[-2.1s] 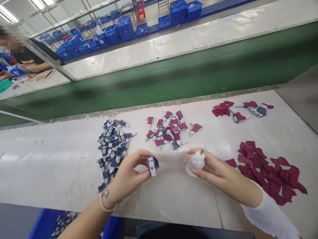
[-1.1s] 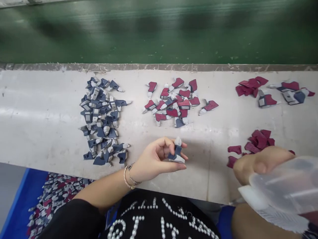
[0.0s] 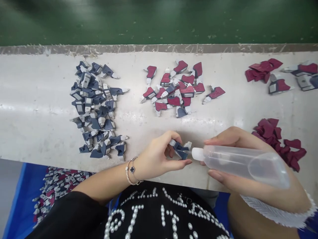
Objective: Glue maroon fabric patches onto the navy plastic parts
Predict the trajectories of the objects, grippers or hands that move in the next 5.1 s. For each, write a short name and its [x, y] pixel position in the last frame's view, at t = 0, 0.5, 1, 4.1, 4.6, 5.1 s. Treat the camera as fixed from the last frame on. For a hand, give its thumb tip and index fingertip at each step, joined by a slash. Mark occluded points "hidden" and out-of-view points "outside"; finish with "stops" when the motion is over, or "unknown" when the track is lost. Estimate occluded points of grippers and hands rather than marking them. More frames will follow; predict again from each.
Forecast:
clear glue bottle with needle tip: [241, 165] [228, 165] [228, 168] hidden [224, 134] [205, 129]
navy and grey plastic part: [181, 149] [179, 151] [180, 151] [180, 154] [182, 154] [186, 153]
left hand: [194, 165]/[181, 146] [192, 166]/[182, 147] [192, 166]/[182, 148] [195, 179]/[178, 151] [193, 172]/[178, 152] [190, 167]/[180, 151]
right hand: [204, 164]/[208, 148] [193, 164]/[204, 155] [193, 163]/[203, 157] unknown

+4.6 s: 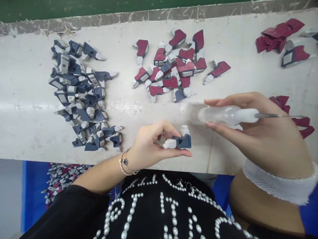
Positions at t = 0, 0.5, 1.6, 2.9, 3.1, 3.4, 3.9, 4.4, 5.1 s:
clear glue bottle with needle tip: [229, 116] [206, 113] stops
maroon fabric patch: [243, 121] [244, 121] [217, 166] [200, 147] [205, 150] [212, 158] [207, 152] [206, 155] [209, 149]
left hand: [193, 159]/[176, 139] [189, 154]/[178, 138] [189, 146]/[183, 136] [192, 154]/[186, 142] [196, 161]/[189, 147] [198, 169]/[189, 152] [196, 165]/[184, 152] [194, 164]/[181, 155] [189, 154]/[186, 139]
right hand: [206, 119]/[214, 107] [241, 125]/[248, 123] [217, 170]/[207, 163] [193, 144]/[200, 151] [194, 149]/[206, 153] [200, 149]/[196, 152] [196, 154]/[188, 151] [195, 156]/[187, 150] [194, 150]/[187, 142]

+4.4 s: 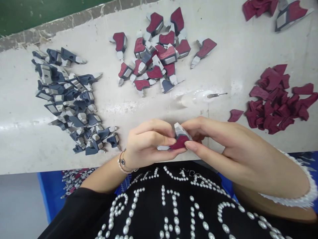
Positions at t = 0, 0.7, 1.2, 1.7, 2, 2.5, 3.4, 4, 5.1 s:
clear glue bottle with needle tip: [193, 98] [193, 98] [193, 98] [193, 98] [193, 98] [193, 98] [193, 98] [248, 103] hidden
navy and grey plastic part: [179, 137] [180, 131] [175, 132] [178, 132] [180, 129] [180, 130] [126, 81] stops
navy and grey plastic part: [89, 78] [89, 78] [89, 78] [89, 78] [89, 78] [89, 78] [89, 78] [70, 69] [171, 123]
maroon fabric patch: [179, 142] [178, 135] hidden hidden hidden hidden [127, 79] stops
left hand: [187, 153]/[172, 146] [183, 143]/[175, 129] [180, 139]/[174, 132] [177, 142]/[178, 130] [180, 140]/[177, 130] [180, 138]/[177, 129] [116, 63]/[120, 67] [75, 64]/[78, 72] [186, 139]/[172, 114]
right hand: [186, 145]/[179, 139] [185, 138]/[179, 132] [191, 136]/[176, 134] [190, 136]/[179, 137] [191, 135]/[183, 135] [190, 133]/[181, 131] [200, 112]/[198, 96] [264, 102]/[228, 76] unknown

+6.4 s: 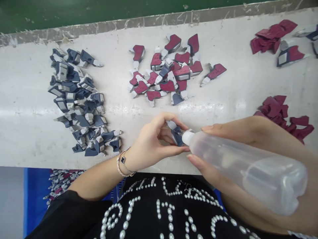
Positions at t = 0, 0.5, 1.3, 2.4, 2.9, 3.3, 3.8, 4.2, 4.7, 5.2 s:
clear glue bottle with needle tip: hidden hidden [243, 167] hidden hidden hidden [204, 110] [215, 110] stops
navy and grey plastic part: [177, 133] [178, 134] [177, 134] [178, 135] [179, 136] [176, 141] [178, 132] [180, 137] [183, 136] [181, 133]
maroon fabric patch: [239, 137] [239, 137] [239, 137] [239, 137] [239, 137] [239, 137] [239, 137] [239, 137] [221, 144] [193, 141]
left hand: [192, 156]/[182, 127] [193, 156]/[180, 127] [191, 154]/[184, 126] [190, 154]/[186, 126] [188, 153]/[187, 130] [191, 164]/[178, 134] [184, 145]/[184, 127] [189, 149]/[183, 135] [192, 149]/[184, 136] [189, 144]/[184, 137]

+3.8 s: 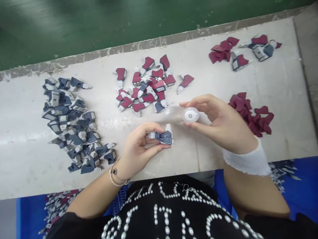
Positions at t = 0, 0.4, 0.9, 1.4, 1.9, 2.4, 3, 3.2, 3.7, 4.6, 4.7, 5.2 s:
clear glue bottle with needle tip: [180, 115] [188, 114] stops
navy and grey plastic part: [163, 137] [166, 141] [169, 140] [167, 137] [168, 137] [171, 142] [172, 146] [173, 147] [172, 148] [170, 145] [171, 142] [171, 147]
maroon fabric patch: [215, 132] [215, 132] [201, 141] [173, 143] [170, 141] [173, 146] [173, 150] [173, 151] [173, 154] [170, 150] [171, 147] hidden
left hand: [168, 147]/[164, 132] [173, 150]/[166, 138] [175, 150]/[167, 139] [173, 146]/[168, 140] [175, 148]/[169, 141] [177, 156]/[171, 146] [178, 160]/[170, 150] [179, 161]/[171, 151] [178, 164]/[171, 153] [176, 159]/[168, 145] [175, 154]/[167, 136] [176, 155]/[164, 150]
right hand: [183, 122]/[185, 108] [213, 126]/[217, 121] [203, 140]/[200, 139] [175, 141]/[177, 142] [172, 140]/[181, 143] [176, 141]/[174, 145] [176, 143]/[178, 152] [175, 144]/[178, 152] [177, 148]/[177, 153] [177, 152]/[164, 145] [180, 148]/[165, 142] [179, 154]/[164, 144]

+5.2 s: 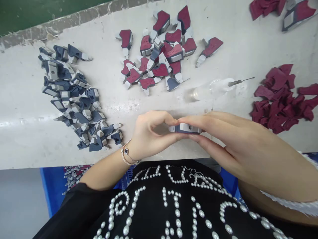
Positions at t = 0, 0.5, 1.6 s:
navy and grey plastic part: [186, 128] [186, 129] [187, 136]
left hand: [192, 137]/[177, 131] [189, 138]/[179, 133] [187, 138]/[191, 145]
right hand: [196, 135]/[178, 124] [194, 135]/[178, 126] [195, 131]/[191, 143]

